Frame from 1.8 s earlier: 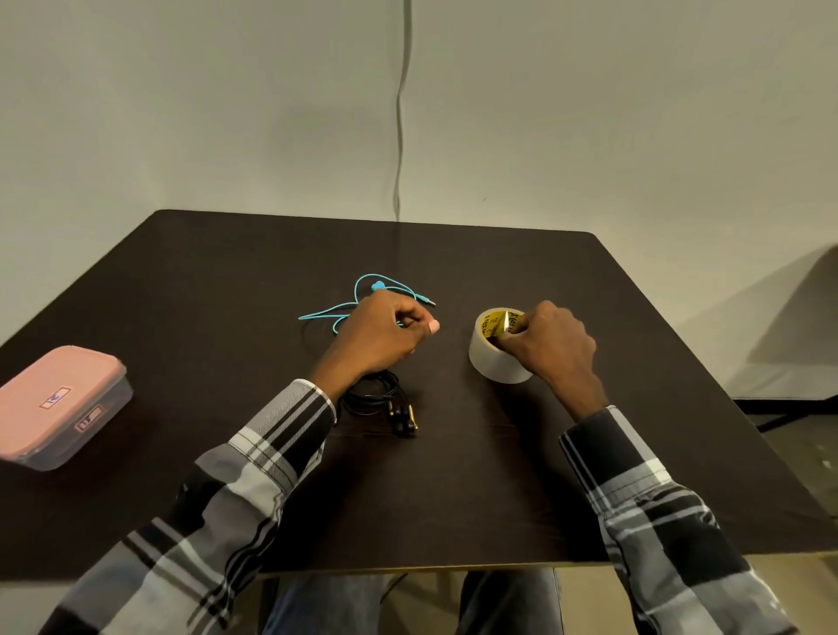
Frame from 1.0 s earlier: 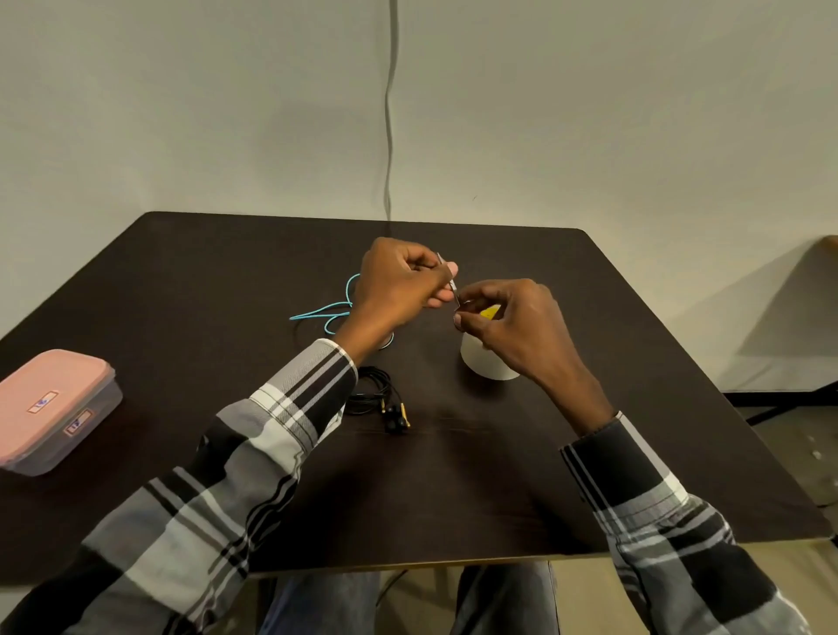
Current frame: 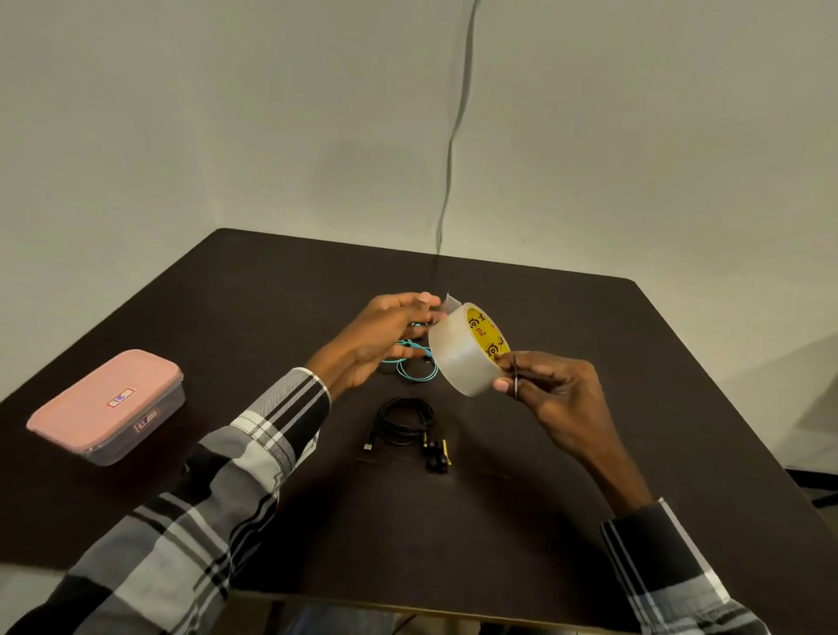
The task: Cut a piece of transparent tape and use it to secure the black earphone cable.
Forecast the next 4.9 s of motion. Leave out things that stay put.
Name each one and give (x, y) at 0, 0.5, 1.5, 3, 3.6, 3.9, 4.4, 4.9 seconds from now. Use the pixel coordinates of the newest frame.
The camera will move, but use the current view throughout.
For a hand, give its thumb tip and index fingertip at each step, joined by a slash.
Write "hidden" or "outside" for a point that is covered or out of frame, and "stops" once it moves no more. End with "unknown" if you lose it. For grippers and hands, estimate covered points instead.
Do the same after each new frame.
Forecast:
small metal scissors: (515, 374) (519, 378) (528, 352) (557, 276) (569, 286) (569, 284) (545, 313) (543, 327)
roll of transparent tape: (469, 348) (466, 353) (483, 370) (496, 390) (497, 380) (488, 381) (474, 378) (478, 381)
left hand: (431, 302)/(442, 304) (431, 309)/(433, 295) (458, 285)/(453, 272) (497, 304)/(498, 276) (506, 282)/(504, 256) (513, 281)/(512, 277) stops
right hand: (497, 384)/(492, 360) (497, 389)/(495, 364) (504, 369)/(502, 368) (515, 304)/(523, 288) (520, 299)/(540, 291) (521, 299)/(540, 291) (524, 337)/(550, 325) (539, 365)/(560, 333)

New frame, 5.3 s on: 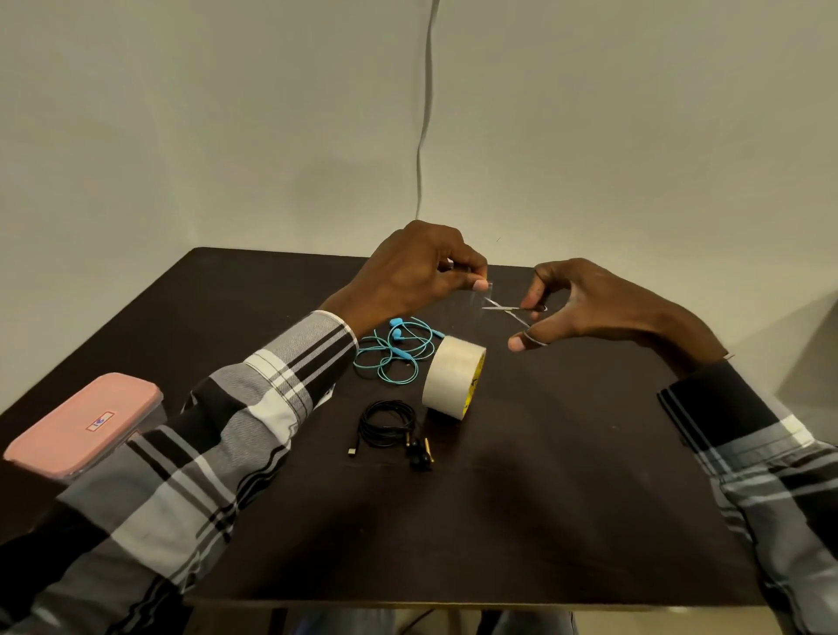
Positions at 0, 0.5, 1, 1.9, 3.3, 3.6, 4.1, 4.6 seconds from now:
small metal scissors: (508, 310) (505, 313) (511, 315) (509, 311) (505, 319) (507, 327) (523, 343) (526, 353)
roll of transparent tape: (454, 377) (460, 382) (458, 376) (459, 381) (453, 382) (453, 382) (478, 374) (510, 390)
piece of transparent tape: hidden hidden hidden hidden (486, 262) (459, 287) (450, 300) (489, 332)
left hand: (486, 281)/(484, 277) (490, 280)/(487, 277) (491, 279)/(488, 279) (493, 277)/(488, 279) (481, 256)/(482, 250) (478, 335)/(450, 281) (484, 355)/(442, 296) (487, 360)/(480, 322)
right hand: (507, 346)/(526, 313) (512, 345)/(529, 321) (513, 353)/(534, 327) (518, 340)/(529, 320) (510, 345)/(519, 327) (515, 357)/(523, 333) (513, 368)/(538, 370) (529, 378)/(537, 378)

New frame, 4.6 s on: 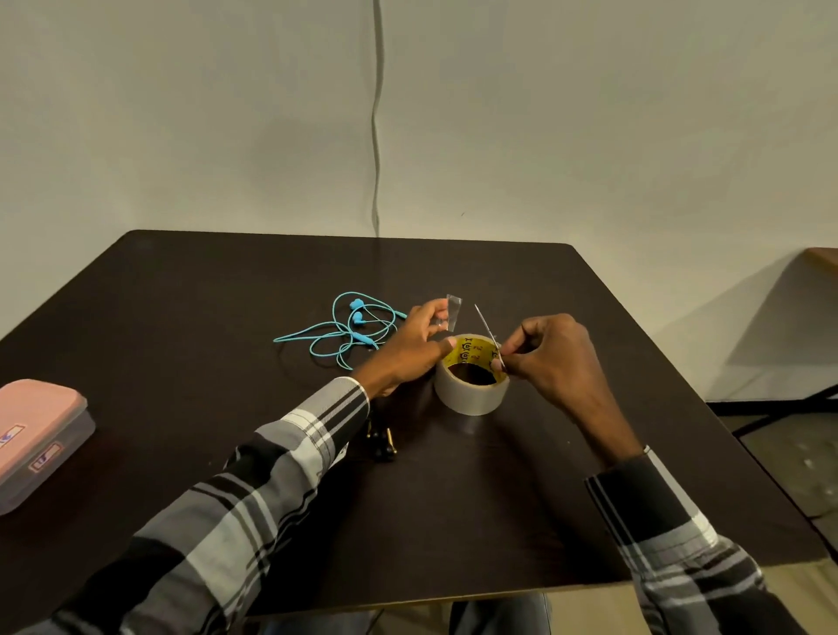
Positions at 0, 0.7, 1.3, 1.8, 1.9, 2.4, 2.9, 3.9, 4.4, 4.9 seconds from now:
small metal scissors: (490, 334) (466, 346) (469, 368) (469, 368) (469, 368) (469, 368) (469, 368) hidden hidden hidden
roll of transparent tape: (471, 374) (457, 392) stops
piece of transparent tape: (453, 312) (427, 304) (422, 303) (378, 328) (369, 329) (352, 363) (354, 364) (365, 331) (360, 319) (367, 319)
coiled black earphone cable: (378, 436) (378, 436) (378, 436) (378, 436) (378, 436) (337, 425) (343, 425) (329, 392) (334, 378) (344, 373)
left hand: (451, 341)/(444, 301) (412, 317)/(423, 296) (395, 314)/(411, 296) (344, 337)/(366, 322) (333, 339)/(356, 325) (335, 388)/(328, 388) (336, 397)/(330, 355) (334, 356)/(300, 302) (345, 337)/(304, 279) (356, 338)/(316, 282)
right hand: (494, 359)/(502, 359) (469, 359)/(480, 355) (429, 298)/(446, 308) (381, 329)/(409, 311) (374, 332)/(403, 314) (357, 362)/(384, 341) (354, 382)/(379, 353) (365, 353)/(391, 325) (355, 342)/(380, 309) (359, 337)/(382, 286)

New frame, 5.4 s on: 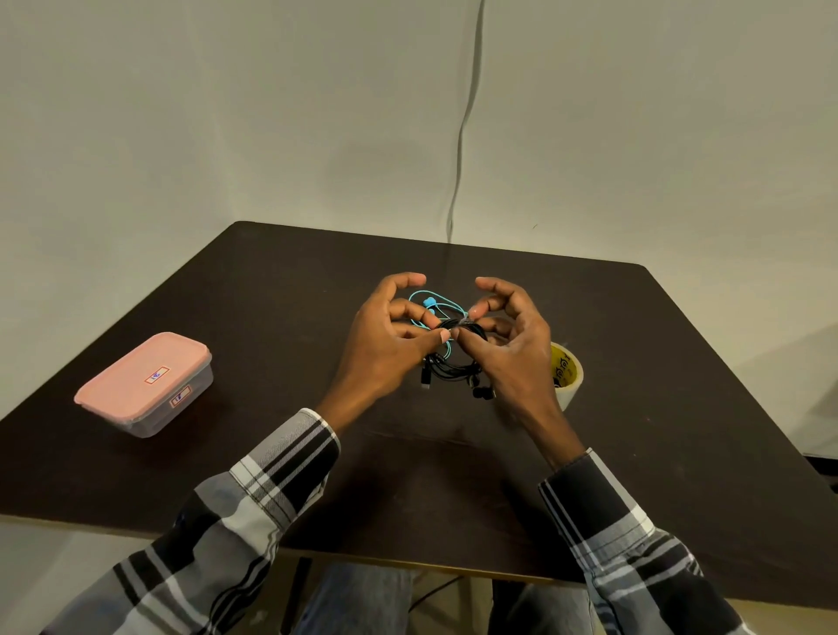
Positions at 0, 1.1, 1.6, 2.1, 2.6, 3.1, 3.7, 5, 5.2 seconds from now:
piece of transparent tape: (458, 322) (461, 329) (459, 326) (449, 326) (452, 338) (450, 341) hidden (430, 359) (422, 376)
coiled black earphone cable: (453, 354) (451, 360) (449, 362) (453, 364) (452, 367) (453, 372) (451, 378) (429, 384) (423, 396)
left hand: (449, 333)/(425, 279) (457, 331)/(425, 272) (453, 325)/(415, 272) (437, 322)/(403, 278) (465, 352)/(439, 264) (451, 350)/(424, 268) (444, 360)/(433, 305) (417, 362)/(412, 366) (409, 377)/(403, 386)
right hand: (456, 328)/(477, 282) (454, 335)/(477, 291) (455, 339)/(482, 298) (464, 340)/(464, 319) (467, 347)/(462, 323) (461, 347)/(449, 330) (455, 354)/(448, 331) (445, 364)/(445, 367) (436, 380)/(441, 386)

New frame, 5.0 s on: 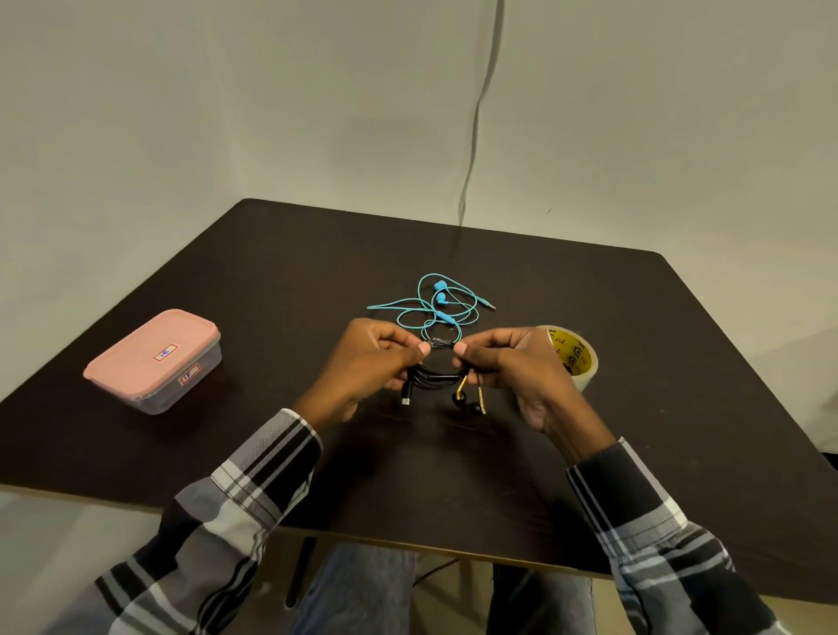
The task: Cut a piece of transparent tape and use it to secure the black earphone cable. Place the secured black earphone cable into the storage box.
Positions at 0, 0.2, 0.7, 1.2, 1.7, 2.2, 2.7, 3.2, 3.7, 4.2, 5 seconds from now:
piece of transparent tape: (441, 344) (432, 361) (427, 375) hidden hidden hidden hidden hidden hidden hidden hidden
coiled black earphone cable: (440, 369) (433, 382) (429, 396) stops
clear plastic storage box: (165, 376) (165, 376) (165, 376) (165, 376) (165, 376) (202, 363) (277, 360) (332, 362) (327, 369) (308, 350) (282, 361)
pink plastic lid: (153, 352) (153, 352) (153, 352) (153, 352) (153, 352) (170, 346) (260, 340) (324, 340) (322, 345) (303, 289) (282, 321)
left hand: (428, 347)/(422, 350) (419, 362)/(413, 371) (412, 362)/(412, 364) (379, 344)/(385, 339) (243, 328)/(250, 315) (165, 359)/(108, 332) (270, 373)/(218, 311) (324, 379)/(288, 299) (315, 390)/(278, 304) (307, 382)/(261, 302) (297, 338)/(259, 287)
right hand: (456, 350)/(456, 353) (446, 366)/(451, 372) (440, 374)/(447, 381) (413, 329)/(421, 339) (241, 338)/(246, 307) (174, 377)/(161, 317) (276, 369)/(270, 322) (344, 369)/(343, 326) (351, 360)/(343, 329) (335, 275)/(334, 279) (353, 271)/(359, 271)

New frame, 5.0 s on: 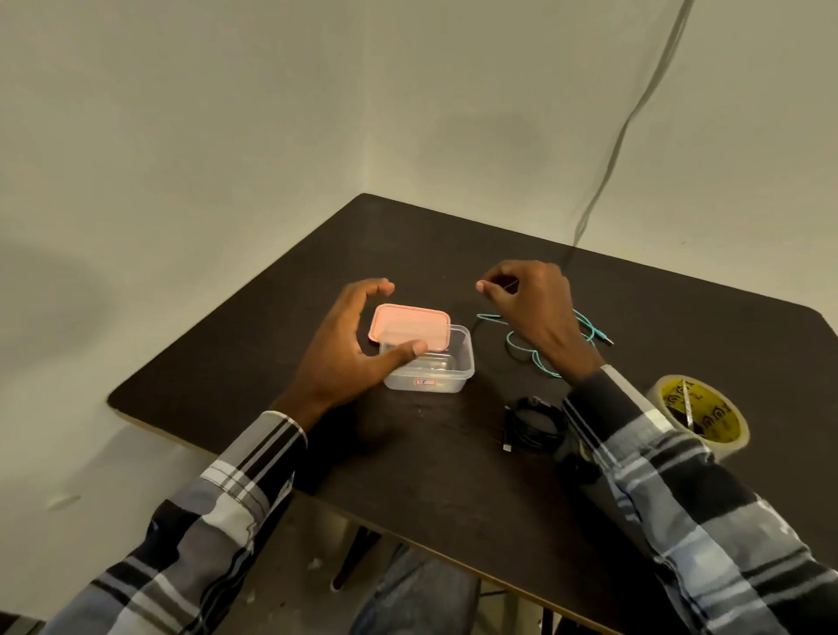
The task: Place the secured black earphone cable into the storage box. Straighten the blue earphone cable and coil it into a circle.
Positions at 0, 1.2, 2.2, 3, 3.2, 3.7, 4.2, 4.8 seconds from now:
coiled black earphone cable: (537, 427) (544, 404) (433, 345) (402, 353) (401, 351) (385, 353) stops
left hand: (425, 345)/(393, 287) (541, 385)/(540, 377) (414, 331)/(415, 320) (385, 328)/(376, 327) (390, 318)/(383, 321) (511, 325)/(500, 324) (559, 369)/(553, 341) (546, 354)/(542, 342)
right hand: (479, 283)/(483, 283) (578, 397)/(580, 399) (467, 337)/(462, 341) (423, 342)/(430, 344) (419, 328)/(426, 334) (562, 350)/(562, 353) (589, 368)/(594, 358) (593, 339)/(589, 340)

